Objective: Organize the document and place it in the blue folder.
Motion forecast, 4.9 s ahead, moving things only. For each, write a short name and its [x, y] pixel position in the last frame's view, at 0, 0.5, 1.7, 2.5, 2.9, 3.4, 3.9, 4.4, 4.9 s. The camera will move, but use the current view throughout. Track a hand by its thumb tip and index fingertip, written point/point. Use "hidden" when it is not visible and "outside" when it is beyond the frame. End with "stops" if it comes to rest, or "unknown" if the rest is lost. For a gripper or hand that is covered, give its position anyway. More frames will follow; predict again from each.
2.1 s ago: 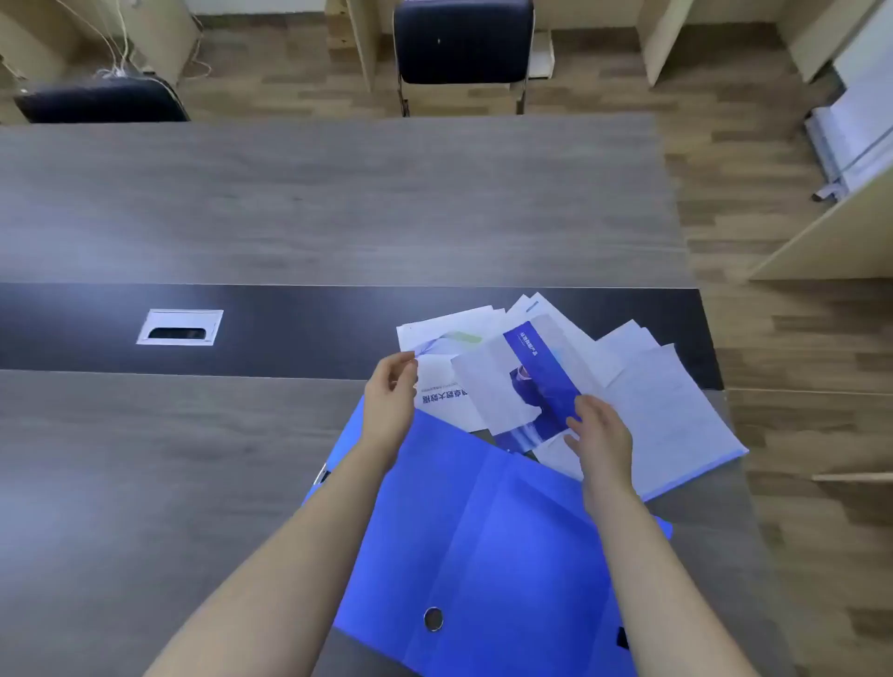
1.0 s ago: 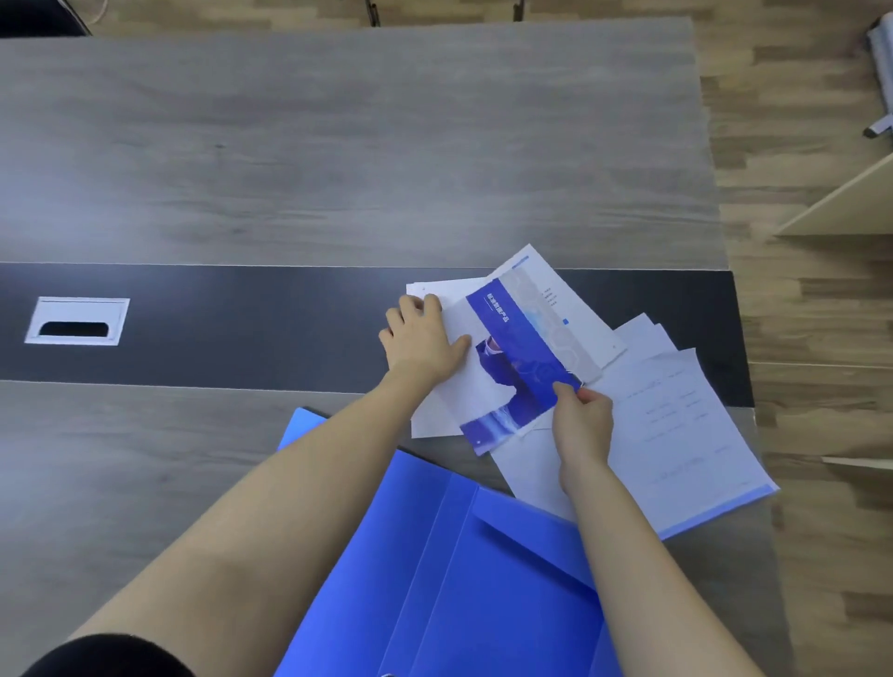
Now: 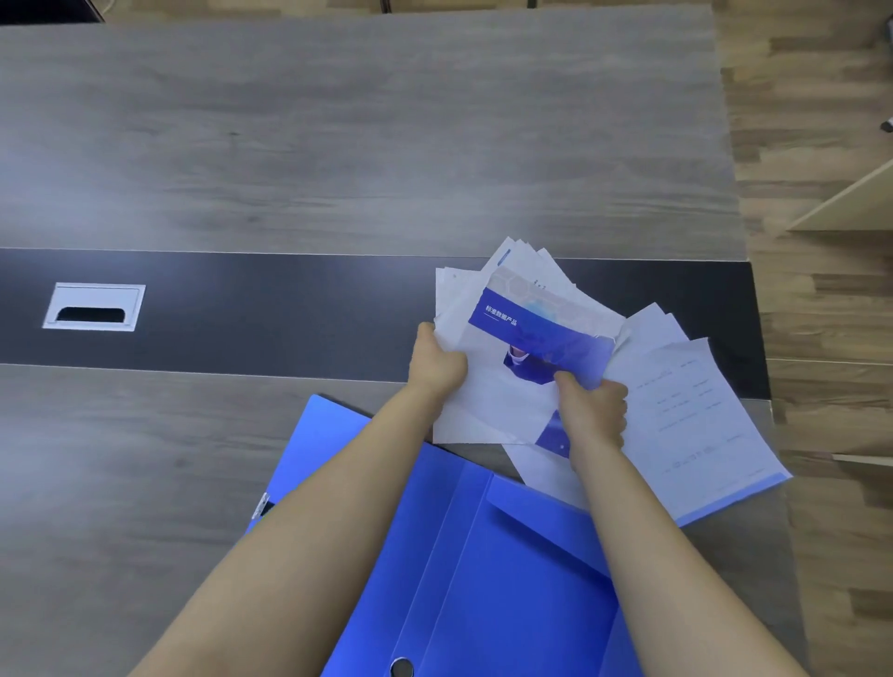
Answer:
paper stack with blue and white cover: [525, 355] [493, 342] [333, 614] [365, 630] [370, 618] [335, 558] [346, 536] [313, 576] [322, 581]
left hand: [456, 356]/[450, 337] [397, 372]/[400, 330] [270, 583]/[263, 548] [308, 586]/[309, 564] [334, 573]/[331, 536] [281, 531]/[277, 505] [298, 544]/[299, 515] [262, 563]/[271, 535] [244, 517]/[241, 563]
right hand: [558, 367]/[587, 386] [545, 384]/[550, 358] [426, 598]/[430, 581] [497, 535]/[486, 527] [468, 523]/[471, 515] [425, 555]/[420, 524] [377, 566]/[419, 521] [413, 539]/[412, 590] [421, 533]/[409, 581]

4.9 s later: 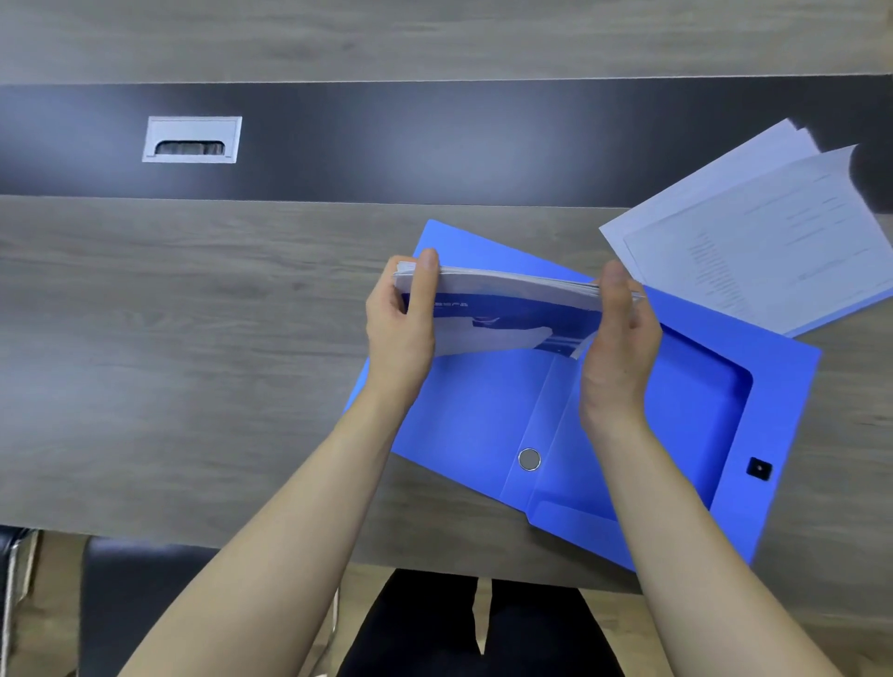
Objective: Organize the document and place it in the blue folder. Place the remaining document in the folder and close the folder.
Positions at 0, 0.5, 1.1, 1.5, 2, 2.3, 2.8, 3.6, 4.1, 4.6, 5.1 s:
paper stack with blue and white cover: [508, 314] [504, 324] [497, 360] [507, 389] [590, 414] [645, 430] [673, 447] [678, 439] stops
stack of white printed sheets: [760, 235] [760, 235] [760, 235] [760, 235] [760, 235] [760, 235] [760, 235] [763, 237] [773, 235] [781, 236] [827, 198]
left hand: [429, 255]/[428, 300] [442, 312]/[442, 312] [418, 320]/[427, 351] [451, 350]/[451, 366] [529, 369]/[519, 370] [594, 389]/[575, 367] [633, 392]/[597, 370] [686, 215]/[653, 210] [721, 218]/[674, 203] [763, 219]/[743, 213] [783, 195]/[775, 203]
right hand: [608, 266]/[600, 306] [550, 305]/[558, 293] [574, 349]/[557, 365] [581, 390]/[572, 400] [688, 442]/[682, 423] [780, 459]/[800, 449] [792, 406]/[804, 409] [830, 289]/[802, 307] [852, 282]/[818, 285] [868, 286]/[825, 289] [836, 287]/[852, 283]

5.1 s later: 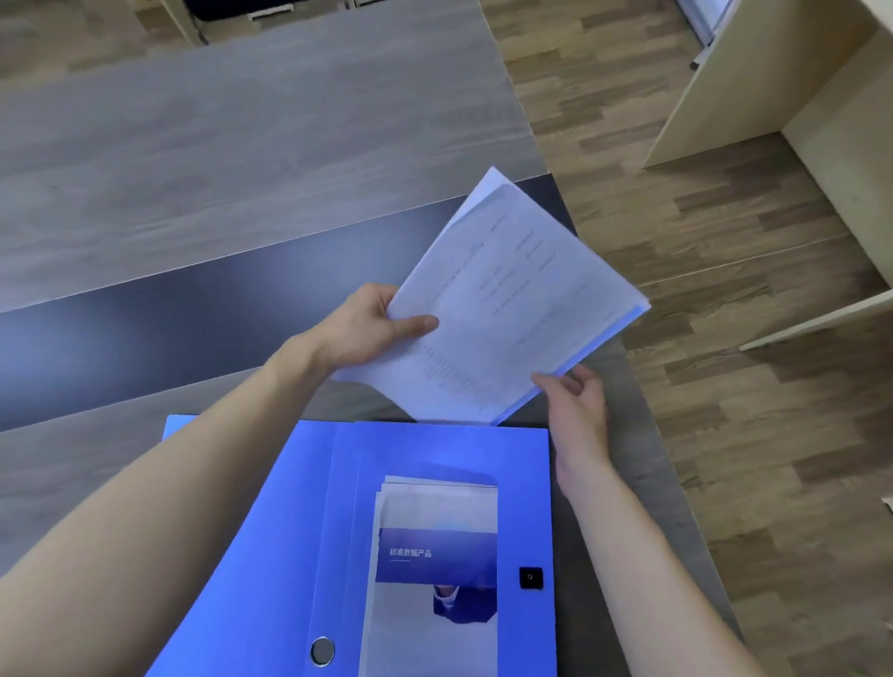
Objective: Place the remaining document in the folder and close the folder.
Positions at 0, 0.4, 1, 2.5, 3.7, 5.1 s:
stack of white printed sheets: [491, 304] [262, 341] [141, 665] [278, 578] [300, 562] [418, 579]
left hand: [433, 322]/[431, 330] [203, 404]/[217, 382] [68, 655]/[94, 624] [178, 579]/[206, 547] [208, 560]/[232, 531] [217, 608]/[225, 560]
right hand: [532, 377]/[558, 362] [335, 399]/[336, 392] [217, 601]/[126, 655] [378, 581]/[368, 574] [404, 573]/[395, 569] [393, 572]/[395, 543]

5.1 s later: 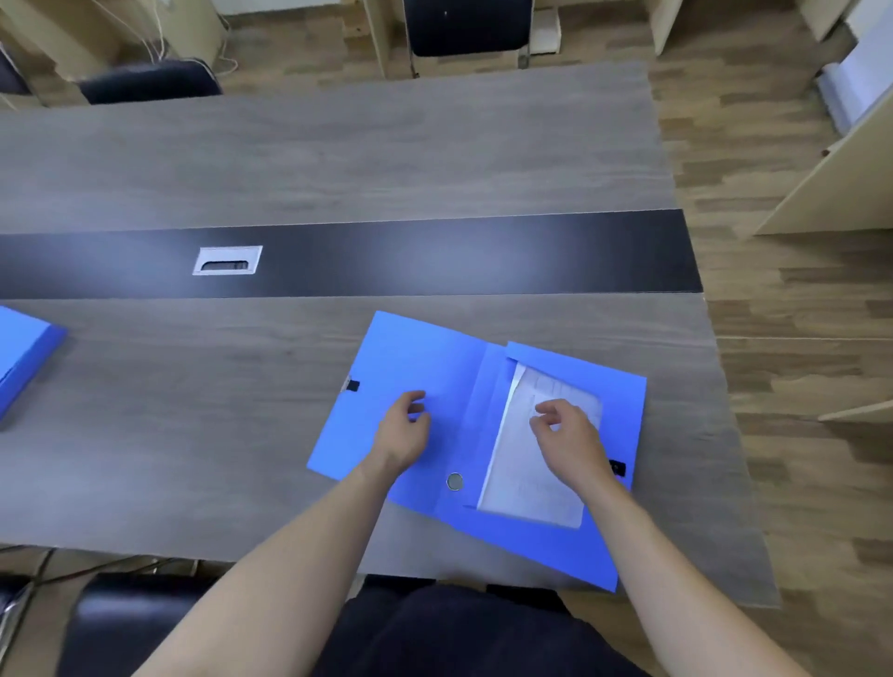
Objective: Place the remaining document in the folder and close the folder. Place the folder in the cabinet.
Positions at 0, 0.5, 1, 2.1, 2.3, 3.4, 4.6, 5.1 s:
blue box folder: [481, 436] [481, 436] [477, 432] [566, 466] [566, 468] [611, 447] hidden hidden
left hand: [422, 413]/[422, 394] [324, 414]/[322, 404] [334, 382]/[355, 401] [567, 503]/[547, 445] [569, 505]/[549, 448] [572, 413]/[554, 425] unknown
right hand: [540, 419]/[538, 409] [425, 408]/[429, 406] [387, 393]/[398, 397] [656, 488]/[663, 498] [651, 487]/[665, 499] [724, 486]/[686, 493] unknown

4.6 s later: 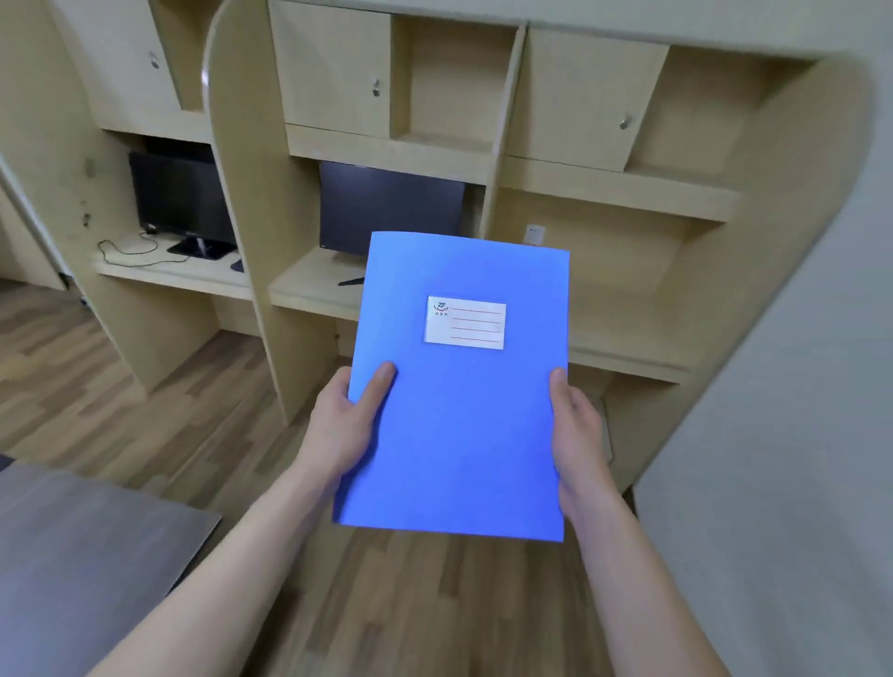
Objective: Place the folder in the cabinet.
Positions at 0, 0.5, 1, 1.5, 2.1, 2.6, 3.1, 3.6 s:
blue box folder: [460, 384] [624, 280] [662, 199] [698, 158] [663, 124] [653, 103] [660, 98] [663, 93]
left hand: [390, 360]/[387, 383] [572, 258]/[568, 272] [623, 182]/[613, 197] [669, 144]/[658, 155] [647, 113]/[633, 128] [653, 113]/[640, 109] [663, 127]/[648, 106] [659, 133]/[645, 111]
right hand: [554, 368]/[528, 394] [717, 271]/[682, 290] [731, 195]/[707, 210] [752, 155]/[731, 165] [704, 123]/[687, 130] [677, 106]/[658, 119] [665, 109]/[643, 121] [664, 111]/[649, 116]

